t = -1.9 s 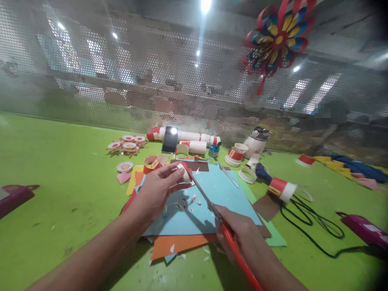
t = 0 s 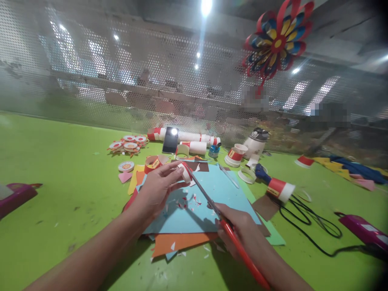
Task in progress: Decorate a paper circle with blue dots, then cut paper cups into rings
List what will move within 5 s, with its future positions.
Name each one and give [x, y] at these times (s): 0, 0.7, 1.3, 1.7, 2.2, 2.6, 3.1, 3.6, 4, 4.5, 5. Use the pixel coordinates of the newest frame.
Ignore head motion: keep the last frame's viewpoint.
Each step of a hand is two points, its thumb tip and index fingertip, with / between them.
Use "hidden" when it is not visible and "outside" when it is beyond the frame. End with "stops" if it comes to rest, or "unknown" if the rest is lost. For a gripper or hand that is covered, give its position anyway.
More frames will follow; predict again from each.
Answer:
left hand: [186, 167]/[187, 164] [187, 169]/[186, 164] [188, 171]/[187, 166] [187, 170]/[183, 163] [189, 170]/[184, 166] [189, 171]/[184, 167] [189, 172]/[185, 170] [189, 174]/[183, 165] [191, 175]/[185, 166] [188, 169]/[184, 166] [188, 169]/[184, 165]

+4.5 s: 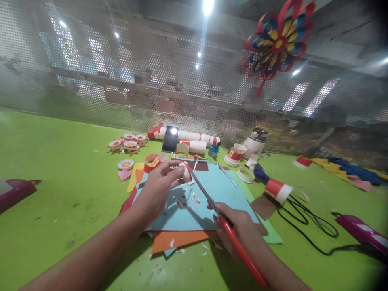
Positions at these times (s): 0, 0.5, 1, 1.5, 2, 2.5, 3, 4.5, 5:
right hand: [219, 227]/[207, 219] [218, 225]/[205, 217] [218, 223]/[204, 211] [216, 222]/[207, 220] [216, 226]/[205, 218] [216, 226]/[206, 219] [216, 221]/[203, 213] [216, 224]/[207, 219] [217, 220]/[204, 214]

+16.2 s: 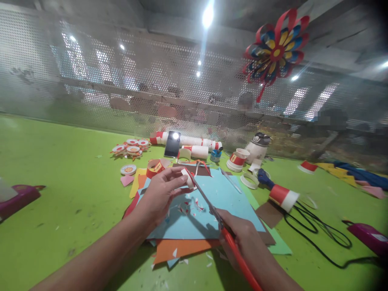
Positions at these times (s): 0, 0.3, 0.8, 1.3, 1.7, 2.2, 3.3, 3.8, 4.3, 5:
red-handled scissors: [219, 221] [220, 222] [220, 220] [221, 221] [221, 220] [222, 221] [222, 219] [222, 220] [224, 212] [231, 200]
left hand: [192, 176]/[188, 170] [192, 175]/[189, 173] [192, 176]/[187, 170] [194, 177]/[184, 166] [192, 175]/[180, 163] [193, 175]/[181, 164] [195, 177]/[187, 168] [194, 177]/[187, 169] [198, 181]/[191, 165] [185, 170]/[196, 173]
right hand: [218, 229]/[204, 217] [219, 230]/[206, 219] [217, 229]/[206, 217] [217, 229]/[208, 215] [216, 227]/[207, 213] [217, 227]/[206, 219] [222, 229]/[211, 209] [221, 228]/[210, 216] [221, 214]/[213, 207] [228, 202]/[229, 196]

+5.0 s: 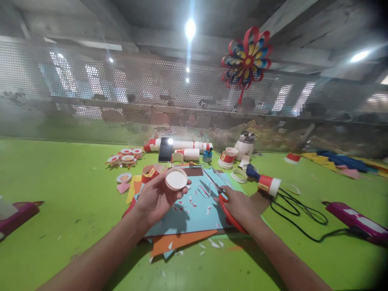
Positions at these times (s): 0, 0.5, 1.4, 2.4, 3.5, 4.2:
red-handled scissors: [222, 195] [221, 192] [215, 193] [219, 202] stops
right hand: [219, 197]/[221, 191] [218, 193]/[219, 189] [219, 199]/[210, 190] [228, 206]/[213, 194] [226, 208]/[213, 196] [226, 207]/[212, 198]

